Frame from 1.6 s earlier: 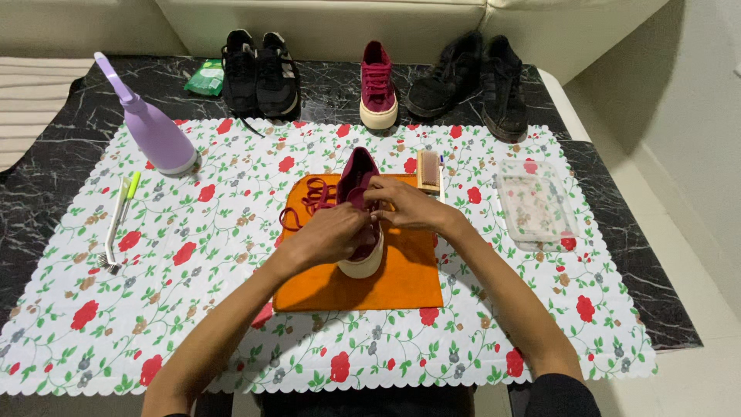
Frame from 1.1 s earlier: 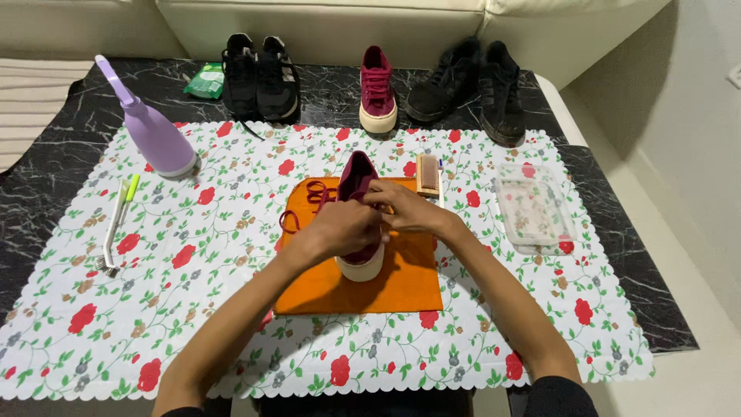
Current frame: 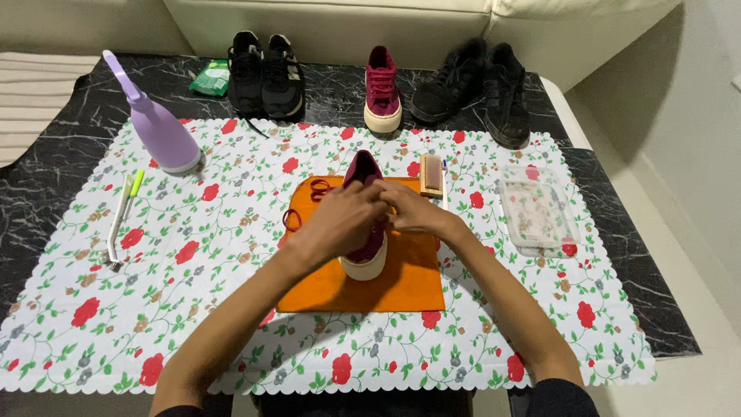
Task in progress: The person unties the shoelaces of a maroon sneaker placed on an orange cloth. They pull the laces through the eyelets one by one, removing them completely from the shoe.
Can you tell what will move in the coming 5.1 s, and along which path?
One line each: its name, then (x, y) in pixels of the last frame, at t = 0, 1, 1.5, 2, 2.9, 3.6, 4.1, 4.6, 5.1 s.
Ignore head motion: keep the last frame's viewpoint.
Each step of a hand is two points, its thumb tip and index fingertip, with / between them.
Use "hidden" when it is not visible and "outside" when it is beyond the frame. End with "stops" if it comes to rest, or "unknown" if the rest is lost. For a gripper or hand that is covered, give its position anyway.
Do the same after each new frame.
maroon shoelace: (317, 197) (344, 234) (355, 218) (385, 213) (378, 222) (384, 224) (382, 220) (366, 220) (383, 229)
left hand: (355, 223)/(382, 208) (385, 201)/(385, 191) (363, 159)/(375, 195) (373, 227)/(367, 228) (371, 225)/(373, 210) (377, 208)/(389, 201) (373, 229)/(376, 219) (382, 205)/(384, 203) (377, 228)/(382, 222)
right hand: (381, 216)/(373, 212) (380, 216)/(380, 208) (380, 219)/(383, 221) (381, 195)/(381, 195) (376, 209)/(379, 204) (374, 236)/(370, 228) (386, 199)/(385, 194) (371, 231)/(378, 229) (384, 191)/(382, 189)

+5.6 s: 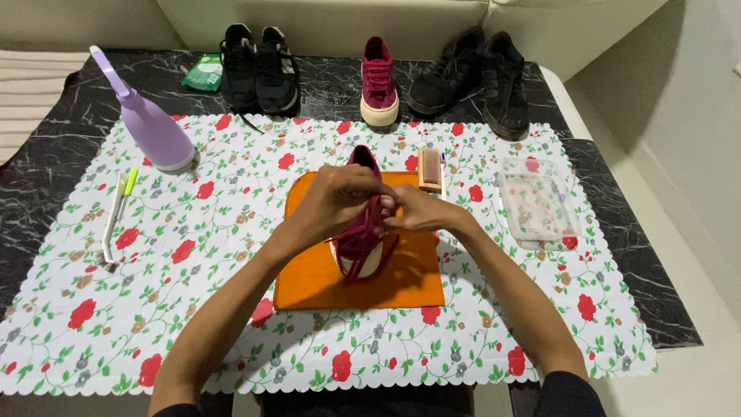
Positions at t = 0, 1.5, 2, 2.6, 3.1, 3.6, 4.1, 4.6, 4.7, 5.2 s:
maroon shoelace: (368, 229) (347, 250) (350, 258) (341, 258) (338, 274) (334, 273) (339, 272) (340, 271) (336, 269) (342, 263)
left hand: (383, 198)/(394, 198) (341, 233)/(339, 227) (334, 228)/(334, 237) (326, 227)/(324, 236) (342, 232)/(330, 241) (338, 229)/(337, 242) (340, 229)/(347, 236) (328, 235)/(324, 248) (321, 225)/(322, 237) (322, 193)/(310, 165)
right hand: (383, 226)/(383, 223) (362, 252)/(353, 234) (339, 225)/(347, 212) (342, 219)/(351, 219) (341, 218)/(349, 221) (342, 215)/(352, 222) (343, 218)/(353, 222) (343, 217)/(352, 220) (341, 218)/(351, 221) (361, 214)/(361, 205)

